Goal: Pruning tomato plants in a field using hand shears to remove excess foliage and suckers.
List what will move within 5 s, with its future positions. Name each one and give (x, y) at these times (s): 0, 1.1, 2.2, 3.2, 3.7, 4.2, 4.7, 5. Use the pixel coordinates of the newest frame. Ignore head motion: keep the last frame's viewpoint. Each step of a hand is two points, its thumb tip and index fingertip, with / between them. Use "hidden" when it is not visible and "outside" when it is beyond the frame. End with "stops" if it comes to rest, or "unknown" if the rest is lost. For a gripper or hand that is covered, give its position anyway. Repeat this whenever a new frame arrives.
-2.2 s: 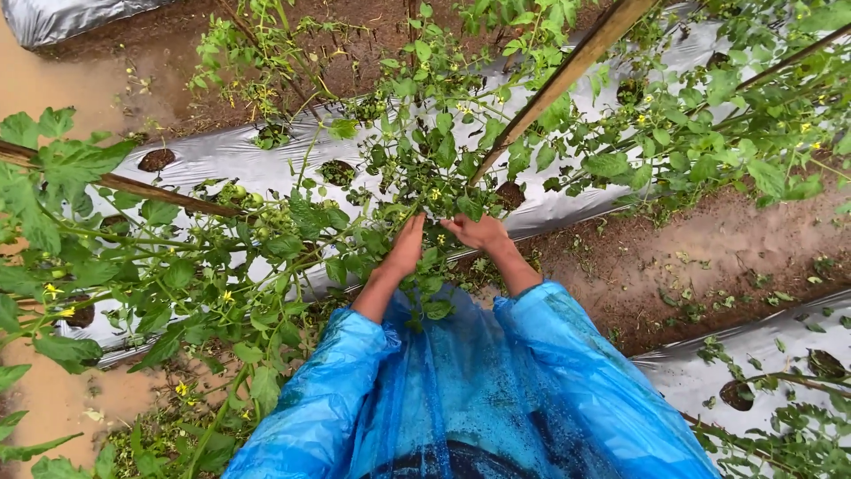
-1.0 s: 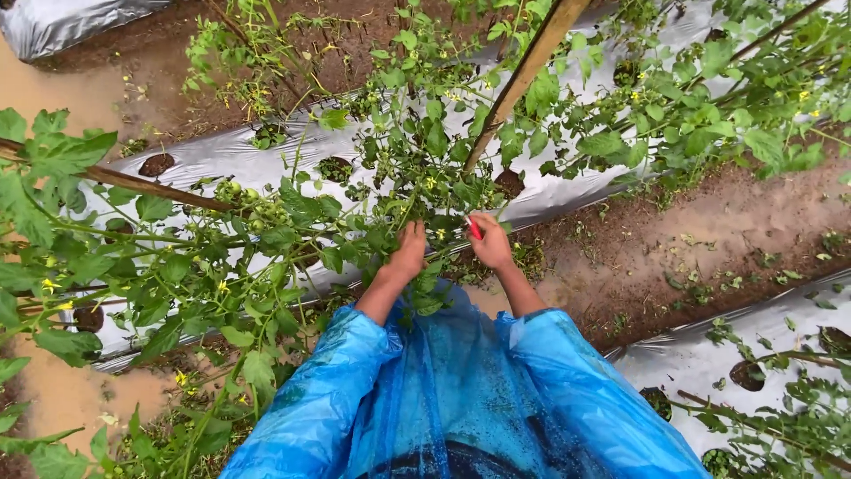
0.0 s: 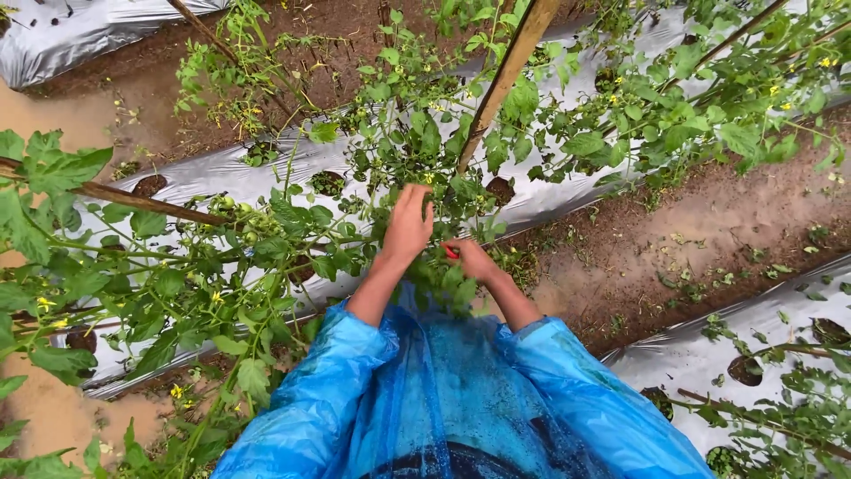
red-handled pruning shears: (451, 251) (522, 265) (529, 275) (529, 264) (538, 281) (581, 283) (548, 296) (534, 296)
left hand: (429, 204)/(432, 191) (387, 207)/(390, 198) (385, 206)/(397, 191) (506, 279)/(509, 271) (514, 282)/(500, 255) (509, 265)/(515, 248) stops
right hand: (446, 261)/(442, 256) (522, 286)/(511, 271) (521, 288)/(524, 275) (525, 301)/(523, 264) (523, 287)/(535, 282) (568, 275)/(566, 286) (543, 259)/(539, 272) (538, 257)/(528, 267)

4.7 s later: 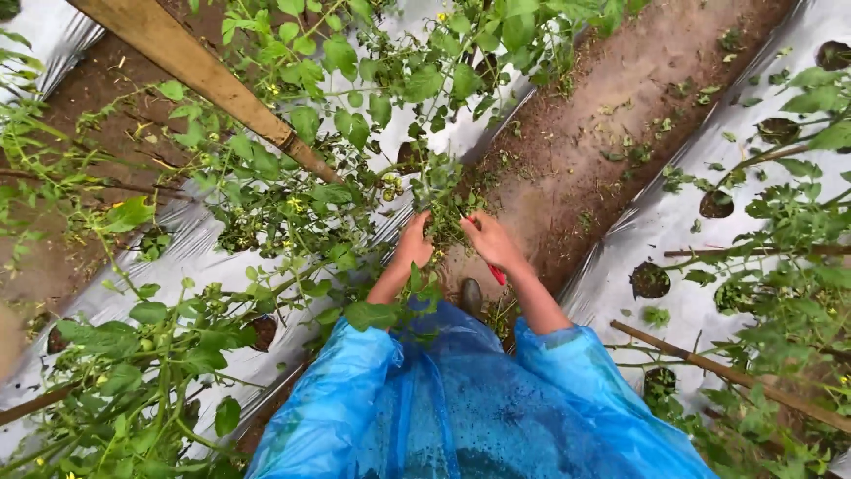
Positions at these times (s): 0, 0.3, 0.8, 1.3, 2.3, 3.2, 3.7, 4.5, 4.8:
red-handled pruning shears: (484, 253) (470, 259) (453, 255) (458, 248) (464, 253) (469, 252) (456, 258) (468, 265) (466, 262)
left hand: (426, 235)/(426, 210) (428, 238)/(431, 213) (426, 237)/(431, 210) (432, 245)/(439, 219) (428, 240)/(432, 216) (426, 248)/(432, 223) (429, 254)/(439, 230) (434, 258)/(442, 229) (435, 258)/(443, 230)
right hand: (460, 219)/(465, 232) (455, 217)/(452, 232) (441, 221)/(438, 240) (450, 204)/(442, 231) (459, 211)/(451, 237) (459, 206)/(453, 237) (446, 211)/(442, 242) (460, 208)/(456, 237) (456, 206)/(452, 235)

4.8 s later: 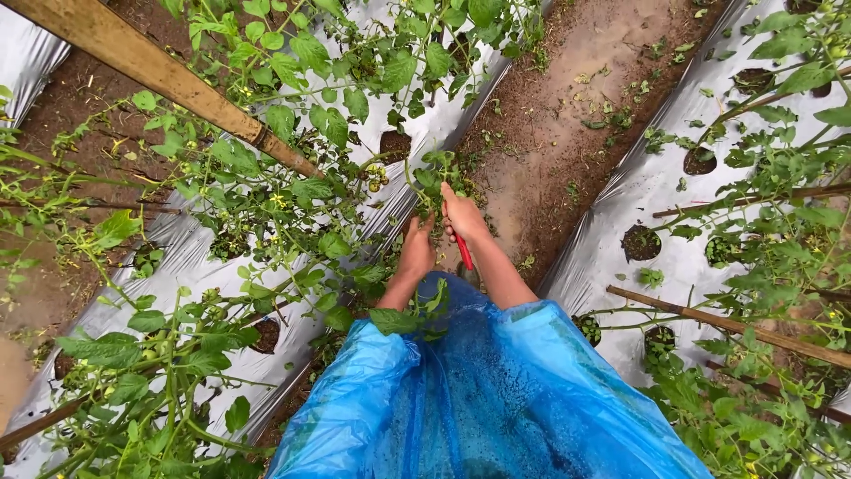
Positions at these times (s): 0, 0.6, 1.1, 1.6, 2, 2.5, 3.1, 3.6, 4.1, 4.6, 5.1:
red-handled pruning shears: (459, 241) (474, 238) (469, 226) (465, 213) (479, 230) (480, 242) (445, 241) (460, 228) (483, 246) (467, 229) (462, 311)
leafy tomato sprig: hidden hidden hidden hidden hidden hidden hidden hidden (444, 202) (441, 203) (441, 265)
left hand: (428, 242)/(434, 213) (422, 239)/(426, 213) (422, 247)/(428, 221) (421, 244)/(427, 219) (420, 237)/(422, 205) (424, 233)/(415, 202) (426, 240)/(417, 206) (417, 237)/(404, 193) (411, 234)/(399, 195) (426, 234)/(408, 196) (442, 134)/(446, 121)
right hand: (443, 186)/(442, 216) (459, 192)/(458, 224) (443, 187)/(462, 214) (453, 192)/(463, 221) (462, 191)/(465, 225) (453, 207)/(461, 231) (426, 202)/(426, 230) (446, 188)/(444, 215) (453, 219)/(470, 233) (446, 223)/(452, 228) (411, 342)/(425, 313)

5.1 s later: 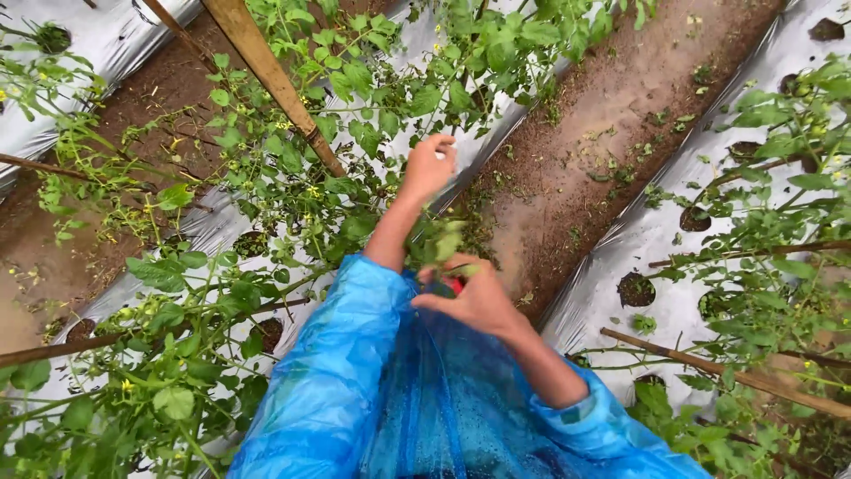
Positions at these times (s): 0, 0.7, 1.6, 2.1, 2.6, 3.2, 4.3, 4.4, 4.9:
red-handled pruning shears: (453, 285) (437, 316) (502, 247) (488, 255) (427, 240) (363, 240) hidden hidden (333, 228)
leafy tomato sprig: (440, 245) (404, 300) hidden hidden hidden hidden hidden hidden hidden
left hand: (455, 153)/(459, 144) (399, 141)/(404, 132) (380, 208)/(379, 201) (392, 241)/(386, 234) (363, 218)/(366, 224) (317, 249)/(306, 246) (301, 232)/(301, 235) (306, 230)/(302, 235) (304, 240)/(305, 239)
right hand: (408, 304)/(423, 284) (408, 333)/(398, 296) (482, 252)/(504, 244) (474, 251)/(487, 258) (402, 243)/(414, 240) (340, 241)/(356, 243) (320, 223)/(334, 225) (320, 227)/(332, 227) (316, 231)/(337, 241)

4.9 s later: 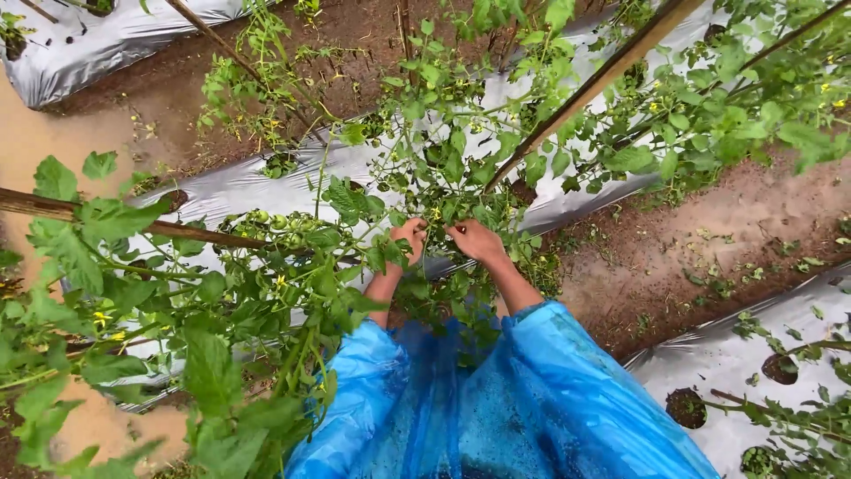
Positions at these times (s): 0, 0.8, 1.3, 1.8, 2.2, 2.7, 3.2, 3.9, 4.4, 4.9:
red-handled pruning shears: (461, 229) (464, 251) (533, 275) (556, 274) (542, 286) (547, 297) (559, 256) (553, 258) (597, 197) hidden
left hand: (423, 225)/(423, 224) (422, 224)/(425, 220) (440, 224)/(433, 205) (471, 239)/(468, 228) (521, 280)/(490, 275) (482, 288)/(480, 281) (482, 282)/(489, 270) (480, 277)/(488, 265) (514, 262)/(515, 247) (519, 244)/(521, 236)
right hand: (445, 225)/(458, 243) (448, 253)/(460, 254) (507, 264)/(521, 267) (540, 258)/(542, 266) (527, 265)/(529, 276) (539, 262)/(544, 269) (556, 250)/(555, 266) (543, 237)/(542, 243) (601, 194)/(600, 200) (592, 172)/(586, 191)

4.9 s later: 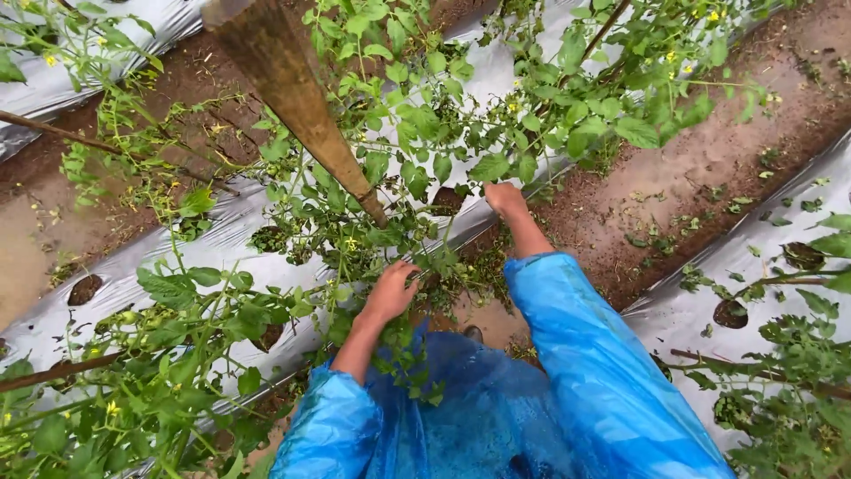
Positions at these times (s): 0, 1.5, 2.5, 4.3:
red-handled pruning shears: hidden hidden (549, 207) (545, 178)
left hand: (416, 281)/(419, 270) (488, 206)/(492, 197) (379, 209)/(360, 208) (360, 150)/(353, 152)
right hand: (492, 179)/(494, 198) (510, 192)/(507, 213) (503, 175)/(515, 183) (506, 155)/(506, 164)

